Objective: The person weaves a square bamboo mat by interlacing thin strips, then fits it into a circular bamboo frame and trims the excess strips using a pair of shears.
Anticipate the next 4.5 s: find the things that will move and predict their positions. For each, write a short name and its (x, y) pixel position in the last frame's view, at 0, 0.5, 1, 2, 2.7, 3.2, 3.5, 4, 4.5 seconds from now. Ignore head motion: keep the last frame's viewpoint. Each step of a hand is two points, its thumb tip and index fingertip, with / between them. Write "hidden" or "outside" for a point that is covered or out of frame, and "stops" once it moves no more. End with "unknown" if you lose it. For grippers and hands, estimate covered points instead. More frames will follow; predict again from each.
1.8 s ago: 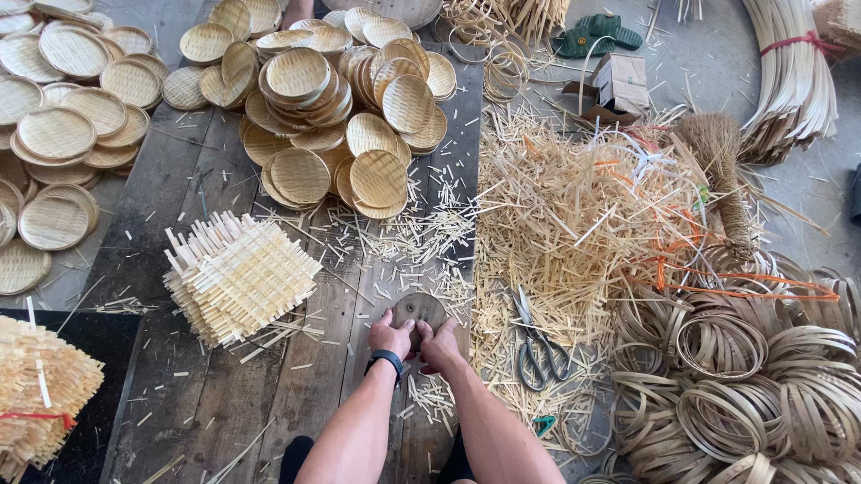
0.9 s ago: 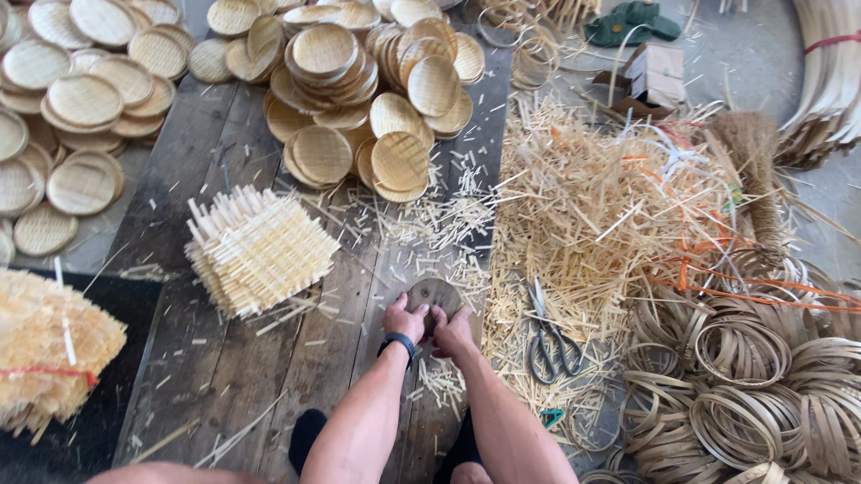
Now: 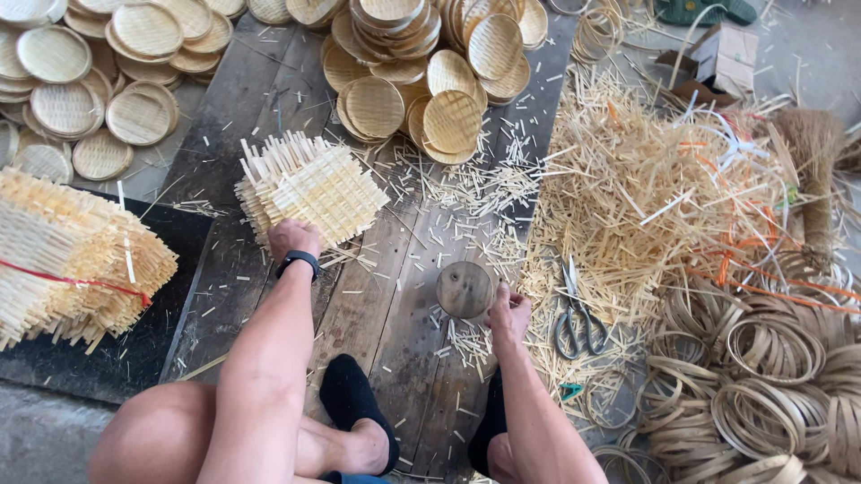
woven bamboo mat: (324, 195) (340, 196) (345, 189) (459, 297) (459, 293) (466, 305) stops
thin bamboo ring: hidden hidden hidden hidden hidden hidden hidden (524, 311) (505, 368)
left hand: (309, 227)/(301, 229) (321, 219)/(300, 223) (321, 207)/(314, 213) (422, 302)/(418, 291) (421, 294)/(419, 289) (410, 269)/(387, 256) (501, 278)/(494, 269) (513, 285)/(522, 282) (482, 261)/(482, 314)
right hand: (502, 285)/(508, 297) (530, 317)/(526, 325) (536, 310)/(532, 315) (479, 307)/(486, 295) (480, 306)/(484, 303) (593, 426)/(597, 424) (585, 312)/(583, 308) (533, 300)/(539, 288) (507, 324)/(499, 308)

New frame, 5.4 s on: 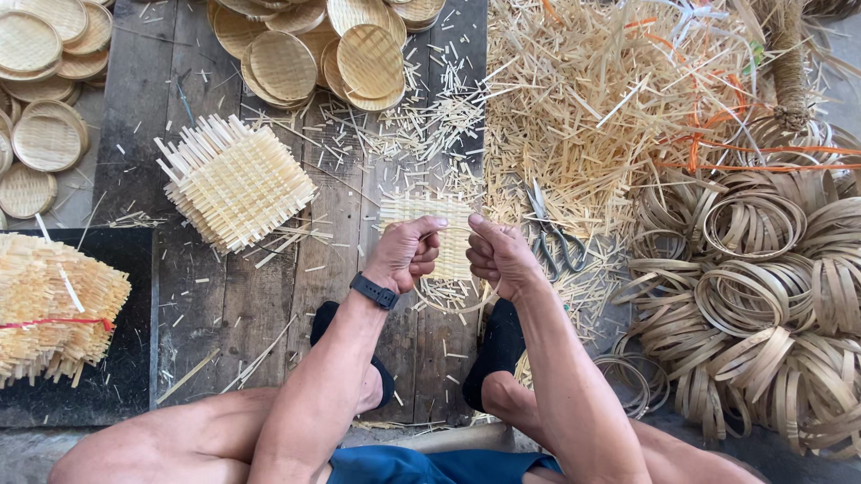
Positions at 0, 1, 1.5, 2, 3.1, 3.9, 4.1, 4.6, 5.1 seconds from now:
round wooden mold with handle: hidden hidden hidden hidden hidden hidden hidden (431, 218) (440, 243)
woven bamboo mat: (437, 238) (437, 238) (437, 238) (437, 238) (425, 241) (428, 232) (425, 236) (451, 217) (451, 237)
thin bamboo ring: (451, 266) (428, 242) (425, 244) (422, 244) (424, 245) (428, 236) (424, 239) (435, 219) (440, 243)
metal shears: (549, 231) (549, 231) (549, 231) (549, 231) (549, 231) (549, 231) (549, 231) (549, 231) (533, 247)
left hand: (438, 221)/(429, 238) (397, 212)/(397, 218) (394, 236)/(389, 232) (392, 238)/(387, 234) (407, 226)/(403, 219) (424, 209)/(420, 213) (418, 211)/(417, 213) (428, 242)/(428, 236) (448, 258)/(449, 222)
right hand: (473, 215)/(490, 245) (460, 237)/(464, 235) (454, 239)/(457, 234) (453, 239)/(456, 233) (445, 245)/(449, 260) (446, 220)/(455, 231) (443, 221)/(453, 232) (602, 228)/(614, 219) (531, 282)/(547, 268)

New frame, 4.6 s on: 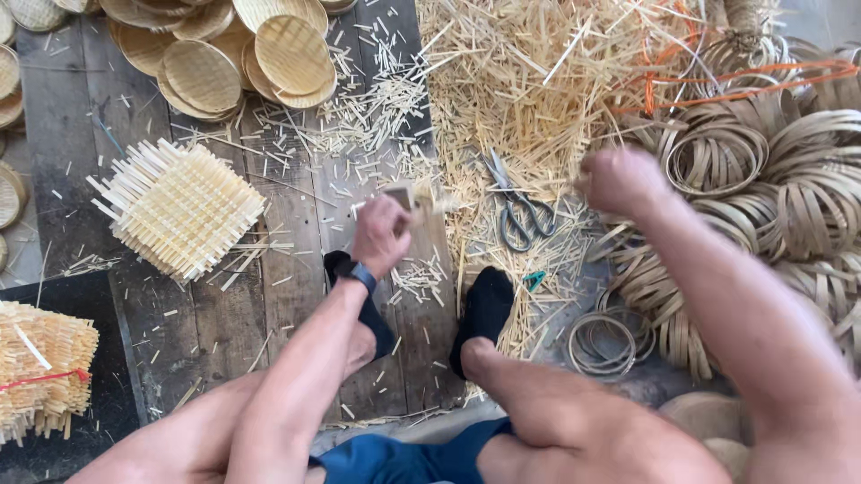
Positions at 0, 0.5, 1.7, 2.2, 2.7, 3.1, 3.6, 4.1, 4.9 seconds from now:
round wooden mold with handle: (400, 204) (415, 227) (433, 216) (433, 224) (432, 224) (430, 227) stops
woven bamboo mat: (414, 202) (420, 222) (435, 205) (436, 214) (435, 214) (433, 217) stops
thin bamboo ring: (404, 204) (415, 227) (433, 215) (433, 222) (432, 223) (430, 226) stops
metal shears: (515, 203) (517, 216) (483, 237) (488, 230) (490, 231) (491, 231) (485, 227) (478, 227) (477, 227)
left hand: (401, 229)/(400, 223) (425, 241)/(420, 205) (439, 232)/(436, 206) (431, 239)/(433, 209) (438, 234)/(416, 206) (429, 242)/(428, 213) (441, 239)/(439, 212) (439, 243)/(434, 210) (436, 244)/(443, 219)
right hand: (574, 187)/(586, 175) (519, 251)/(534, 234) (489, 258)/(512, 242) (503, 237)/(517, 234) (512, 240)/(520, 229) (511, 238)/(522, 225) (497, 236)/(518, 222) (487, 240)/(508, 219) (485, 237)/(508, 218)

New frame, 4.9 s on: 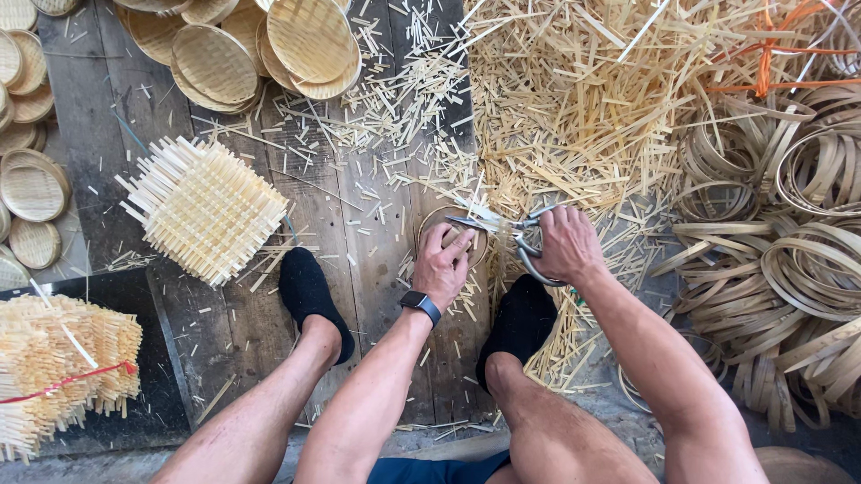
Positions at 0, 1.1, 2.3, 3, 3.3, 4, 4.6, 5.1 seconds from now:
round wooden mold with handle: (452, 238) (457, 246) (452, 252) (480, 247) (476, 248) (430, 244) (427, 243) hidden
woven bamboo mat: (452, 235) (457, 246) (452, 252) (388, 226) hidden hidden hidden hidden
woven bamboo mat: (217, 212) (217, 212) (217, 212) (217, 212) (217, 212) (217, 212) (271, 169) (437, 242)
woven bamboo mat: hidden hidden hidden hidden hidden hidden (282, 165) (439, 241)
thin bamboo ring: (452, 237) (457, 246) (452, 252) (388, 226) hidden hidden hidden hidden
metal shears: (517, 230) (590, 195) stops
left hand: (464, 255)/(472, 229) (443, 233)/(434, 221) (429, 258)/(429, 242) (363, 183)/(365, 189) (249, 100)/(304, 108) (252, 225)/(221, 189) (306, 211)/(304, 203) (387, 241)/(375, 236)
right hand: (524, 246)/(554, 223) (498, 238)/(504, 230) (491, 246)/(494, 261) (504, 250)/(490, 262) (498, 249)/(483, 261) (449, 248)/(443, 247) (486, 221)/(469, 227) (463, 244)/(473, 245)

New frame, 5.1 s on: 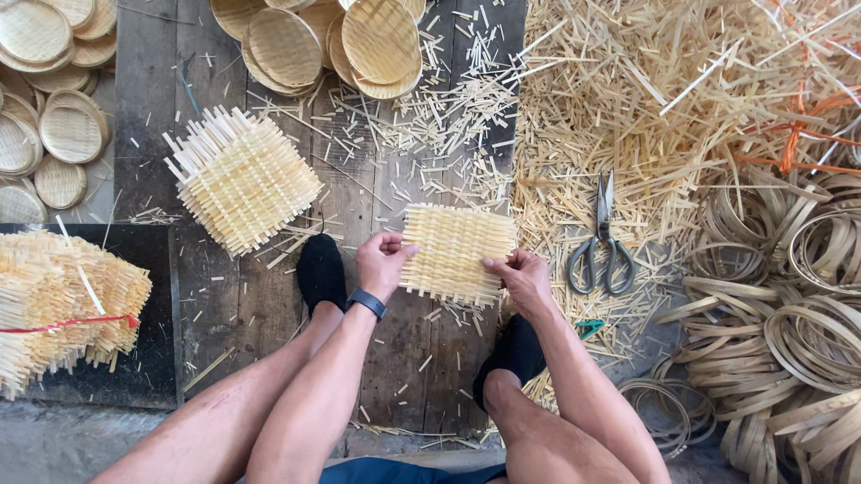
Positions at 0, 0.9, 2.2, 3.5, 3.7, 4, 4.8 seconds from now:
woven bamboo mat: (457, 254) (275, 195) stops
thin bamboo ring: hidden hidden (678, 383) (528, 268) (522, 289) (505, 360) (465, 270)
small bunch of thin bamboo rings: (666, 411) (666, 411) (684, 385) (693, 220) stops
left hand: (413, 244)/(401, 237) (426, 250)/(419, 240) (404, 232)/(385, 217) (494, 207)/(508, 216) (500, 237)/(512, 235) (475, 240)/(499, 283) (405, 218)/(445, 238)
right hand: (487, 260)/(495, 262) (490, 252)/(496, 256) (639, 363)/(645, 371) (573, 318)/(565, 306) (543, 332)/(570, 290) (499, 325)/(486, 304) (503, 231)/(504, 216)

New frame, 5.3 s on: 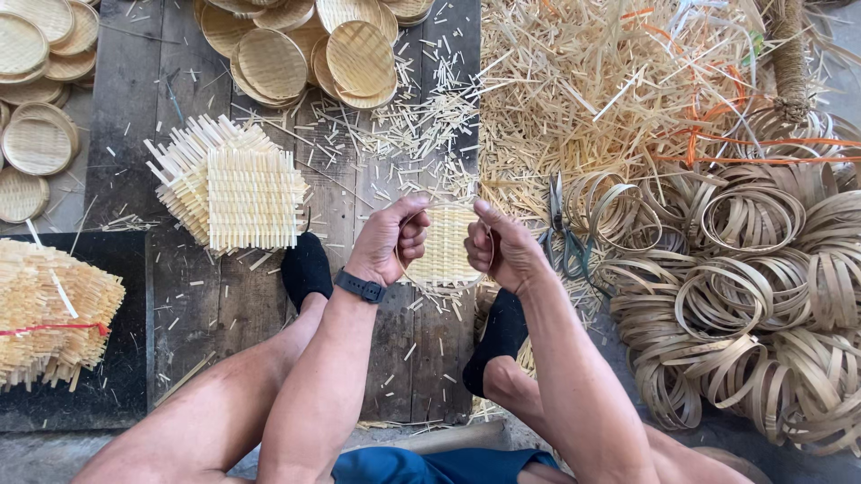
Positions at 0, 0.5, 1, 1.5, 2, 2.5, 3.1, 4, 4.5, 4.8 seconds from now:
round wooden mold with handle: hidden hidden hidden hidden hidden hidden hidden (434, 210) (441, 236) (441, 217)
woven bamboo mat: (443, 243) (443, 243) (443, 243) (443, 243) (443, 243) (443, 243) (447, 235) (451, 208) (442, 232) (442, 212)
thin bamboo ring: (445, 249) (443, 244) (437, 243) (434, 245) (436, 246) (436, 247) (445, 237) (439, 210) (441, 236) (441, 217)
metal shears: (562, 231) (562, 231) (562, 231) (562, 231) (562, 231) (562, 231) (562, 231) (562, 231) (550, 231) (536, 268)
left hand: (422, 200)/(422, 220) (412, 200)/(416, 216) (406, 242)/(402, 234) (403, 242)/(399, 235) (404, 244)/(400, 236) (405, 241)/(400, 236) (442, 206)/(439, 207) (440, 227)/(441, 223) (440, 248)/(457, 221) (447, 230)/(443, 197)
right hand: (480, 201)/(490, 237) (480, 216)/(474, 232) (467, 238)/(472, 232) (467, 243)/(471, 237) (467, 242)/(472, 238) (466, 245)/(472, 239) (460, 222)/(466, 224) (607, 247)/(622, 249) (546, 263)/(564, 253) (537, 288)/(539, 282)

